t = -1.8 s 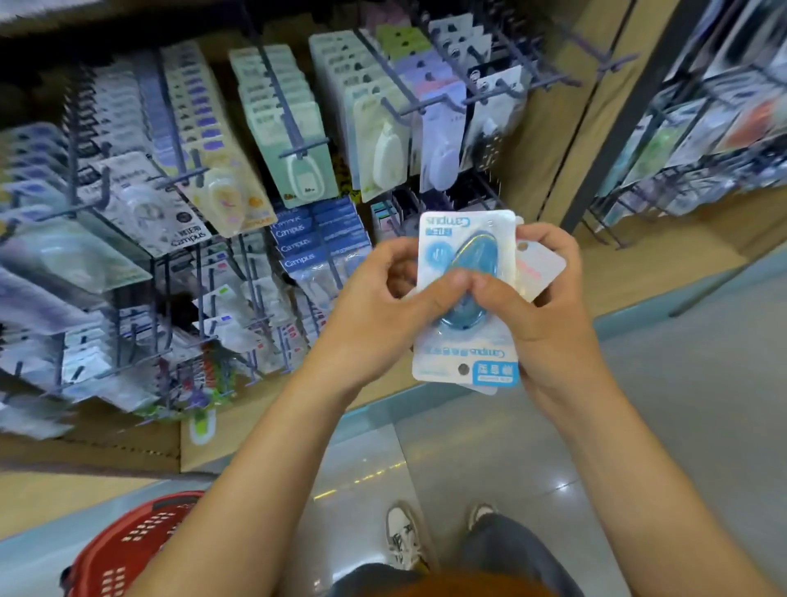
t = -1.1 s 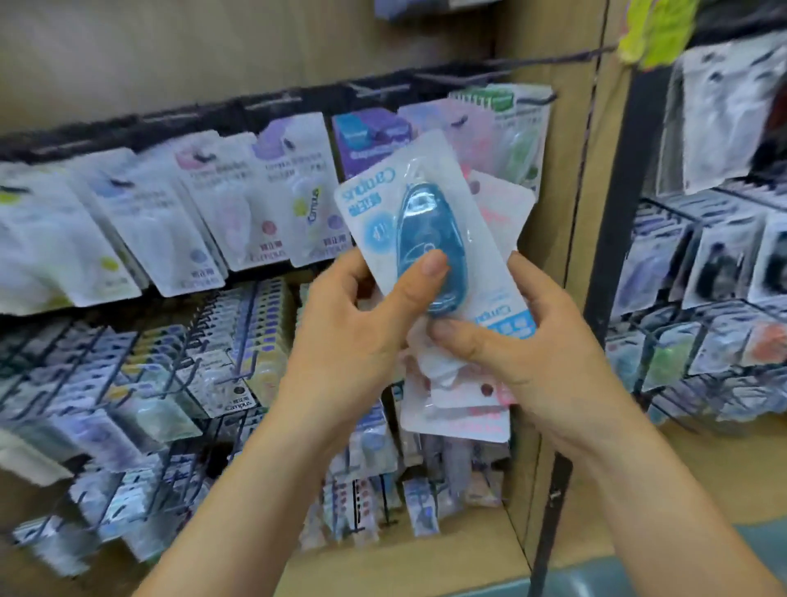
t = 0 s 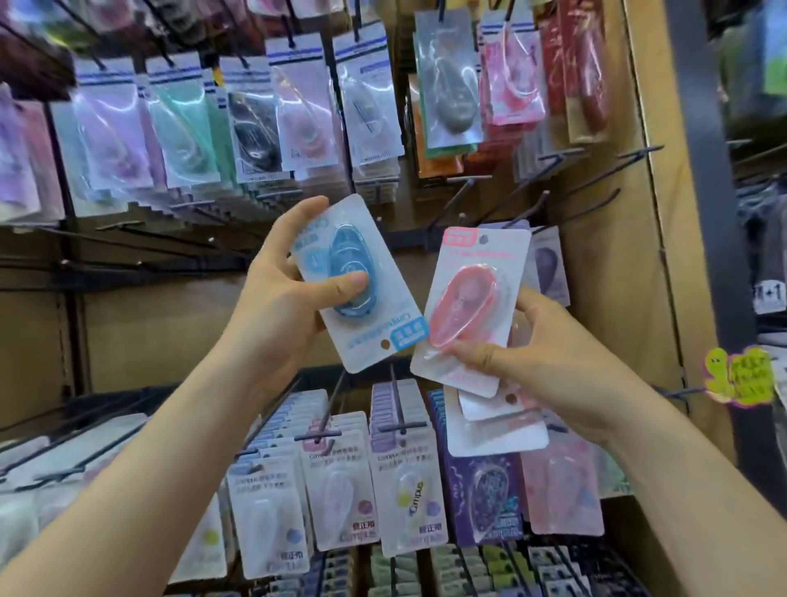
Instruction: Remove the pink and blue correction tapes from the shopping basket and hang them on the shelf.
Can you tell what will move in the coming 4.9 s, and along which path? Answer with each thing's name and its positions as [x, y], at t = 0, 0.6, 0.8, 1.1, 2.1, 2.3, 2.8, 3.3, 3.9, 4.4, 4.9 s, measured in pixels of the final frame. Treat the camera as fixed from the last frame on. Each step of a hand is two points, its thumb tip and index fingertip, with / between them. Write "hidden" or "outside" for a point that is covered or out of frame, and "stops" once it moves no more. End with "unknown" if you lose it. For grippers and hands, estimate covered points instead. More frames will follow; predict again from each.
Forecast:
blue correction tape pack: [357, 281] [380, 316] [339, 297] [344, 278] [376, 282] [380, 283] [375, 280] [414, 253] stops
pink correction tape pack: [469, 308] [472, 262] [459, 266] [429, 270] [417, 280] [425, 280] [415, 285] [423, 263] [475, 253] [477, 261] [457, 276]
pink correction tape pack: [496, 396] [459, 374] [469, 376] [465, 377] [472, 340] [473, 341] [471, 356] [473, 358] [503, 348] [506, 347] [547, 297]
pink correction tape pack: [496, 433] [446, 415] [471, 420] [483, 418] [486, 372] [482, 376] [480, 394] [482, 394] [505, 393] [512, 393] [546, 370]
left hand: [370, 285]/[331, 201] [369, 324]/[354, 269] [331, 301]/[330, 292] [329, 268]/[337, 276] [373, 275]/[358, 293] [376, 282]/[364, 296] [380, 267]/[385, 284] [414, 209]/[421, 211] [458, 203]/[461, 206] [449, 222]/[456, 223] [429, 251]/[432, 256]
right hand: [450, 347]/[452, 302] [441, 306]/[432, 287] [437, 302]/[430, 290] [423, 301]/[415, 309] [430, 288]/[432, 302] [441, 288]/[435, 303] [436, 302]/[427, 318] [444, 290]/[426, 298] [487, 276]/[473, 285] [487, 276]/[476, 291] [523, 295]/[553, 233]

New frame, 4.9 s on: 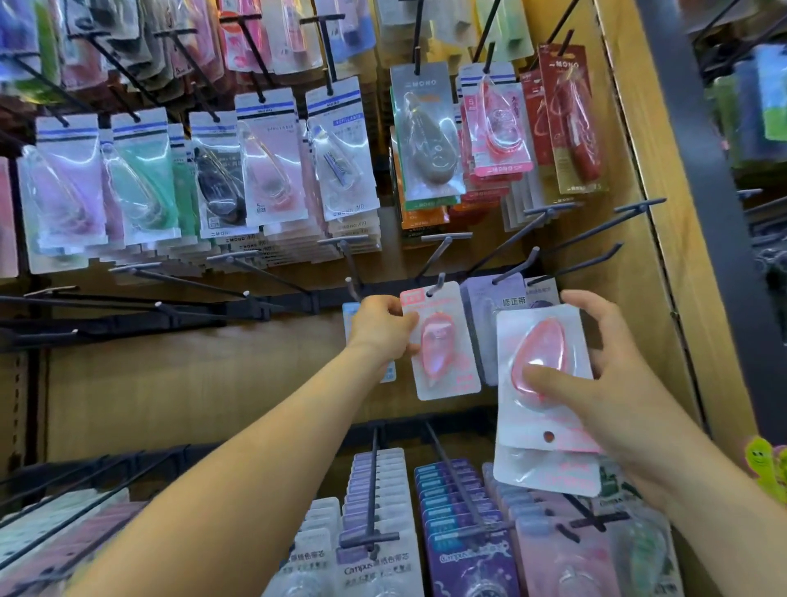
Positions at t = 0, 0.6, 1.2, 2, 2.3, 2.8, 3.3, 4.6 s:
pink correction tape pack: [440, 342] [429, 333] [435, 309] [435, 309] [435, 309] hidden hidden hidden
pink correction tape pack: [544, 375] [520, 378] [484, 376] [439, 364] [437, 407] [440, 368] [440, 344] [430, 336]
pink correction tape pack: [547, 470] [551, 462] [535, 461] [516, 460] [533, 461] [533, 442] [532, 449] [535, 365]
left hand: [414, 308]/[417, 314] [407, 310]/[401, 317] [451, 315]/[456, 322] [388, 380]/[400, 382] [364, 399]/[370, 356] [453, 280]/[458, 285] [453, 257]/[451, 261] [411, 318]/[408, 328]
right hand: [515, 371]/[547, 300] [506, 377]/[511, 336] [475, 380]/[489, 306] [472, 370]/[476, 405] [469, 364]/[490, 408] [460, 343]/[469, 389] [466, 363]/[462, 388] [519, 353]/[527, 316]

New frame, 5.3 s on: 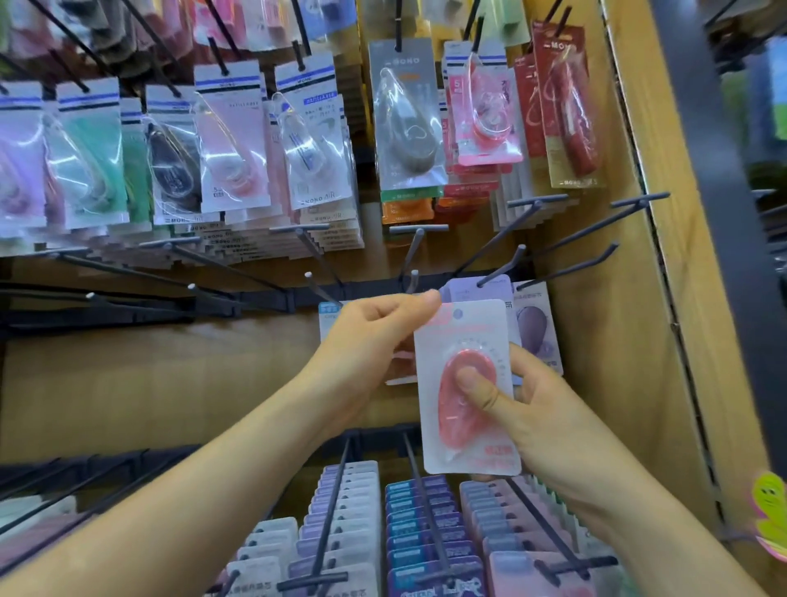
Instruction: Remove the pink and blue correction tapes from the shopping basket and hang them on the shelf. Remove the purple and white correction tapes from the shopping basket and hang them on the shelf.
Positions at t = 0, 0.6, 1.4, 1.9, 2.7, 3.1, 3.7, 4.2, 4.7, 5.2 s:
pink correction tape pack: [466, 388] [422, 346] [418, 354] [406, 341] [419, 377] hidden hidden hidden hidden hidden
left hand: [439, 295]/[454, 320] [419, 264]/[420, 262] [398, 301]/[399, 311] [389, 310]/[385, 329] [271, 458]/[268, 486] unknown
right hand: [461, 373]/[446, 346] [451, 378]/[436, 397] [447, 395]/[439, 402] [480, 415]/[470, 417] [373, 490]/[358, 497] unknown

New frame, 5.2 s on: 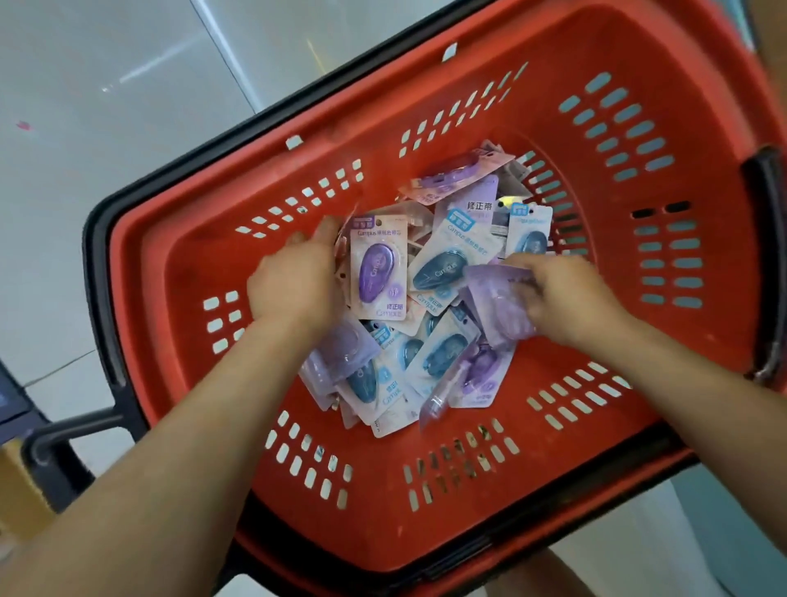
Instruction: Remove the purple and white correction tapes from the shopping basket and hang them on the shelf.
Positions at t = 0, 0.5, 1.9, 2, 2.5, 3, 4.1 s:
white correction tape on lavender card: [342, 350] [342, 350] [354, 341] [392, 348] [452, 350] hidden hidden
white correction tape on lavender card: hidden hidden [487, 273] [499, 262] [609, 220] hidden hidden
white correction tape on lavender card: [498, 304] [494, 292] [565, 268] [575, 263] [695, 278] hidden hidden
purple correction tape pack: hidden [456, 283] [503, 318] [508, 311] [592, 301] hidden hidden
purple correction tape pack: hidden hidden [509, 382] [510, 378] [552, 386] outside hidden
left hand: [332, 270]/[335, 212] [457, 327]/[460, 258] [390, 376]/[296, 290] [418, 378]/[363, 310] [541, 432]/[461, 340] unknown
right hand: [518, 288]/[495, 272] [482, 267]/[478, 248] [538, 289]/[562, 253] [550, 284]/[569, 255] [649, 303]/[645, 271] unknown

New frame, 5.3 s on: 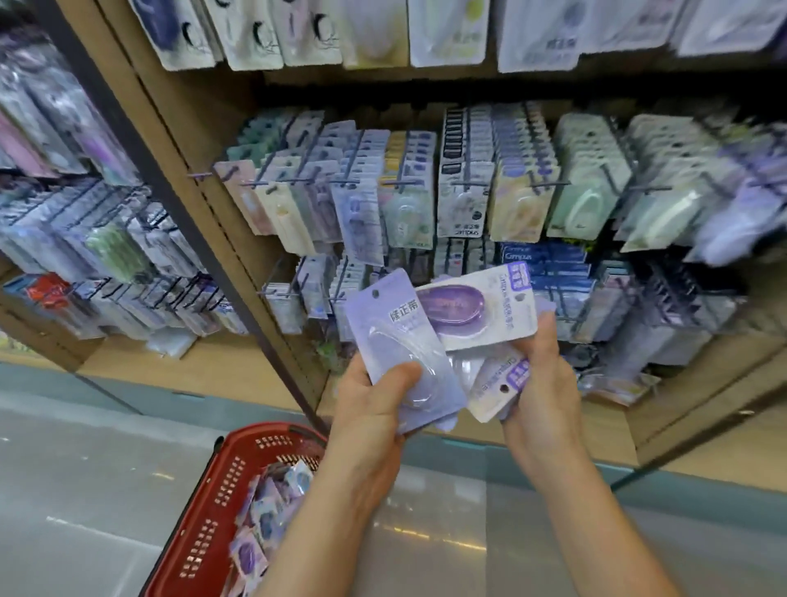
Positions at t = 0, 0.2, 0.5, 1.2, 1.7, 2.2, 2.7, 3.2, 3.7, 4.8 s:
white correction tape on lavender card: [405, 351] [466, 343] [477, 294] [592, 65] hidden hidden hidden hidden hidden hidden
white correction tape on lavender card: [445, 421] [504, 421] [482, 389] [595, 238] hidden hidden hidden hidden hidden hidden
white correction tape on lavender card: [542, 305] [575, 290] [627, 265] outside hidden hidden hidden hidden hidden hidden
purple correction tape pack: [473, 308] [547, 296] [558, 268] [704, 182] hidden hidden hidden hidden hidden hidden
purple correction tape pack: [492, 379] [556, 382] [544, 368] hidden hidden hidden hidden hidden hidden hidden
left hand: [420, 374]/[420, 349] [473, 368]/[472, 342] [482, 328]/[481, 301] [575, 131]/[575, 138] unknown
right hand: [547, 302]/[481, 328] [625, 310]/[534, 309] [586, 279]/[558, 288] [729, 222]/outside unknown

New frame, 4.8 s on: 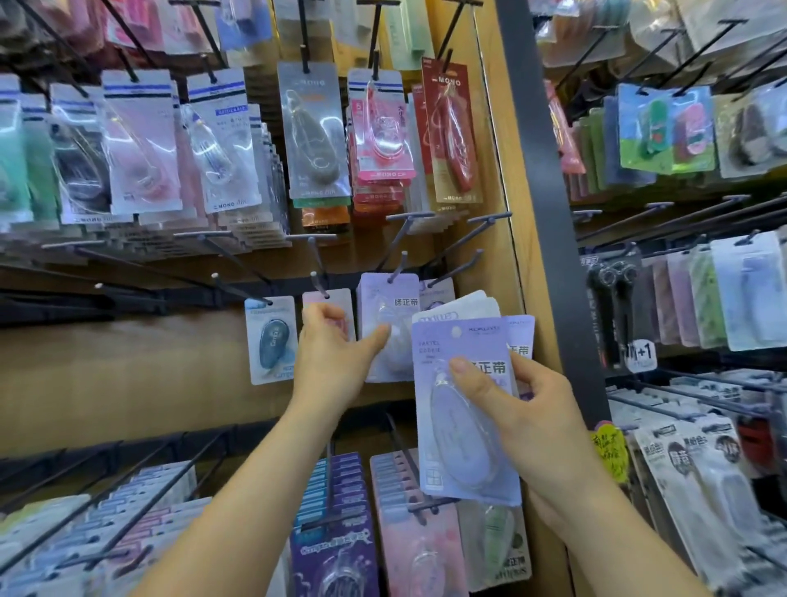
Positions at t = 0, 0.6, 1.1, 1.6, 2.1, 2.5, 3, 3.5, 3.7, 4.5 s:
white correction tape on lavender card: [390, 326] [376, 294] [376, 294] hidden hidden hidden hidden hidden hidden hidden
white correction tape on lavender card: [465, 412] [411, 388] [402, 384] [402, 320] [394, 327] [394, 310] stops
white correction tape on lavender card: [519, 342] [527, 358] [551, 360] [569, 348] [545, 350] [551, 354] [557, 349] [557, 334] [500, 357] [615, 368]
purple correction tape pack: [457, 313] [481, 382] [494, 381] [496, 400] [483, 407] [502, 418] [528, 446] [533, 423] [527, 526] [556, 413]
purple correction tape pack: [473, 298] [475, 310] [493, 311] [513, 311] [491, 317] [495, 312] [427, 326] [426, 404] [427, 438] [487, 347]
left hand: [388, 318]/[350, 313] [418, 394]/[417, 390] [418, 424]/[397, 353] [413, 340]/[399, 296] [399, 343]/[373, 313] [377, 310]/[338, 274] [406, 325]/[409, 309] [413, 364]/[416, 349] [441, 391]/[454, 384] [507, 365]/[470, 321]
right hand: [462, 369]/[446, 355] [458, 397]/[448, 382] [458, 393]/[465, 382] [474, 399]/[474, 381] [464, 406]/[462, 372] [479, 410]/[482, 390] [514, 443]/[502, 387] [538, 365]/[506, 365] [469, 416]/[451, 407] [536, 421]/[537, 374]

